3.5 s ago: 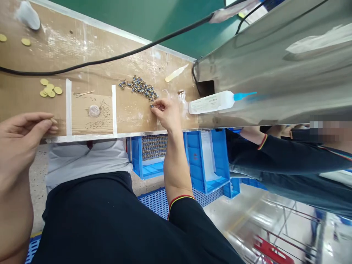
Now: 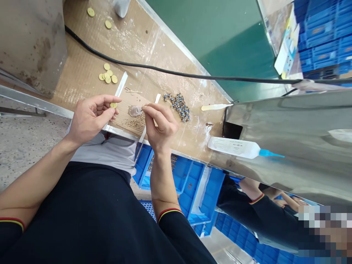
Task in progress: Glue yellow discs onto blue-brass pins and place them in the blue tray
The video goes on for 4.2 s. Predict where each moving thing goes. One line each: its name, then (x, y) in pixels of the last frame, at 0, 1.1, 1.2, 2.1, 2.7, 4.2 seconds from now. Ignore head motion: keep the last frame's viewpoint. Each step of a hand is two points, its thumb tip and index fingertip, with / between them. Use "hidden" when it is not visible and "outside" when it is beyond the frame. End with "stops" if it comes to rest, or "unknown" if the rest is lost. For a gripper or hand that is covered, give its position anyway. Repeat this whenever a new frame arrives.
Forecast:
yellow disc: (114, 106) (126, 122) (127, 122) (129, 126) (128, 128) (136, 143)
blue-brass pin: (141, 110) (133, 123) (134, 124) (134, 126) (132, 128) (138, 145)
left hand: (118, 110)/(122, 101) (130, 126)/(134, 117) (131, 126)/(133, 118) (133, 128)/(138, 122) (129, 130)/(138, 123) (130, 142)/(152, 127)
right hand: (149, 112)/(139, 110) (139, 127)/(136, 124) (140, 127)/(139, 124) (140, 129)/(137, 126) (139, 131)/(134, 128) (140, 139)/(139, 138)

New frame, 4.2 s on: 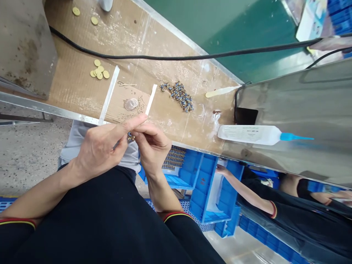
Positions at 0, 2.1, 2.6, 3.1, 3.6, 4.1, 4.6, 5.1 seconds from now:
yellow disc: (130, 136) (184, 168) hidden hidden hidden hidden hidden hidden
blue-brass pin: (131, 137) (184, 168) hidden hidden hidden hidden hidden hidden
blue-brass pin: hidden hidden hidden (187, 104) (182, 110) (144, 104) (134, 102) (135, 102)
right hand: (133, 131)/(132, 130) (184, 159)/(188, 159) (211, 146)/(209, 146) (186, 111)/(184, 107) (180, 114)/(179, 110) (147, 104)/(146, 101) (142, 101)/(134, 103) (141, 100)/(134, 101)

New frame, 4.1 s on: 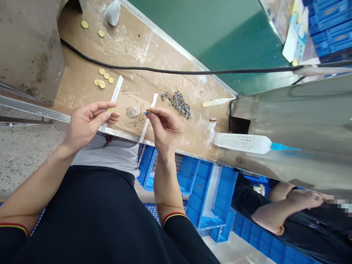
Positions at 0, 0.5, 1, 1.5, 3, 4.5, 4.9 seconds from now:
yellow disc: (111, 111) (112, 112) (112, 113) (112, 113) (120, 122) (123, 130) (124, 131)
blue-brass pin: (147, 113) (137, 110) (138, 111) (138, 110) (132, 124) (130, 131) (128, 132)
left hand: (114, 111)/(116, 105) (116, 113)/(118, 107) (117, 114)/(118, 108) (116, 115)/(119, 109) (125, 126)/(125, 116) (130, 135)/(131, 123) (127, 137)/(134, 123)
right hand: (150, 114)/(149, 111) (145, 110)/(137, 111) (144, 109)/(137, 110) (144, 108)/(138, 109) (141, 129)/(135, 121) (137, 133)/(134, 130) (134, 135)/(131, 132)

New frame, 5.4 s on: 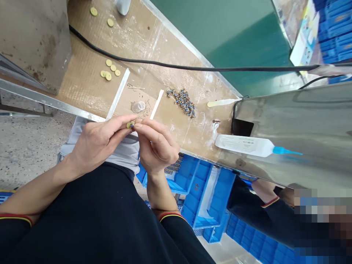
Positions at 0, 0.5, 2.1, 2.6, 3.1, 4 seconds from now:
yellow disc: (129, 125) (128, 126) (166, 144) (183, 171) hidden hidden
blue-brass pin: (133, 126) (132, 127) (167, 145) (183, 171) hidden hidden
yellow disc: (108, 76) (108, 76) (108, 76) (108, 76) (108, 76) (99, 71)
right hand: (140, 130)/(134, 126) (136, 134)/(132, 128) (171, 146)/(170, 142) (181, 166)/(184, 168) (181, 161)/(184, 158) (189, 103)/(182, 102)

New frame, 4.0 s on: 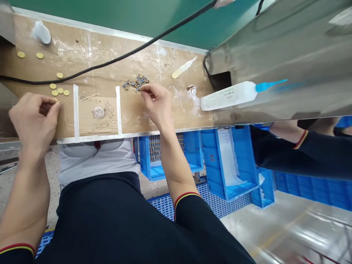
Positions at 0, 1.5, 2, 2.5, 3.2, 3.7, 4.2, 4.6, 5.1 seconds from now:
yellow disc: (57, 103) (60, 116) (61, 116) (61, 115) (89, 122) (92, 124) (95, 124) stops
blue-brass pin: (138, 91) (134, 102) (133, 103) (133, 100) (128, 111) (105, 112) (98, 114) stops
left hand: (59, 108)/(58, 103) (56, 117)/(52, 119) (56, 117)/(53, 118) (57, 116)/(53, 118) (84, 123)/(82, 118) (88, 126)/(88, 118) stops
right hand: (144, 92)/(138, 94) (136, 101)/(134, 102) (131, 105)/(134, 100) (133, 104)/(137, 100) (130, 111)/(127, 111) (111, 110)/(104, 110) (106, 112)/(97, 114) stops

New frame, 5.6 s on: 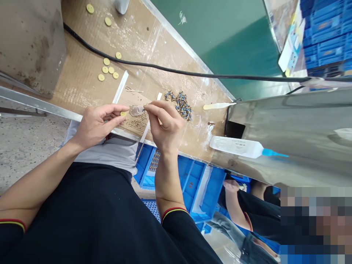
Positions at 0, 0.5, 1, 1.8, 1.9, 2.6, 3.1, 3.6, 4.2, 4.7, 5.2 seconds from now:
yellow disc: (124, 114) (124, 113) (125, 115) (128, 121) (128, 121) (128, 123) (131, 126) (138, 135) (142, 126) (174, 151) (179, 170)
blue-brass pin: (142, 109) (142, 109) (151, 111) (133, 122) (133, 122) (131, 125) (132, 127) (139, 137) (140, 129) (174, 152) (179, 170)
left hand: (127, 118)/(129, 108) (127, 118)/(129, 108) (130, 119)/(131, 109) (131, 125)/(130, 118) (130, 125)/(131, 118) (129, 125)/(133, 121) (128, 128)/(135, 121) (132, 132)/(141, 129) (150, 132)/(150, 123) (162, 154)/(169, 137) (160, 154)/(163, 140)
right hand: (151, 110)/(141, 109) (153, 110)/(142, 108) (158, 115)/(151, 109) (139, 126)/(135, 121) (139, 126)/(135, 121) (137, 131)/(134, 125) (134, 136)/(135, 131) (142, 132)/(142, 130) (143, 127)/(140, 124) (176, 154)/(176, 150) (176, 167)/(180, 169)

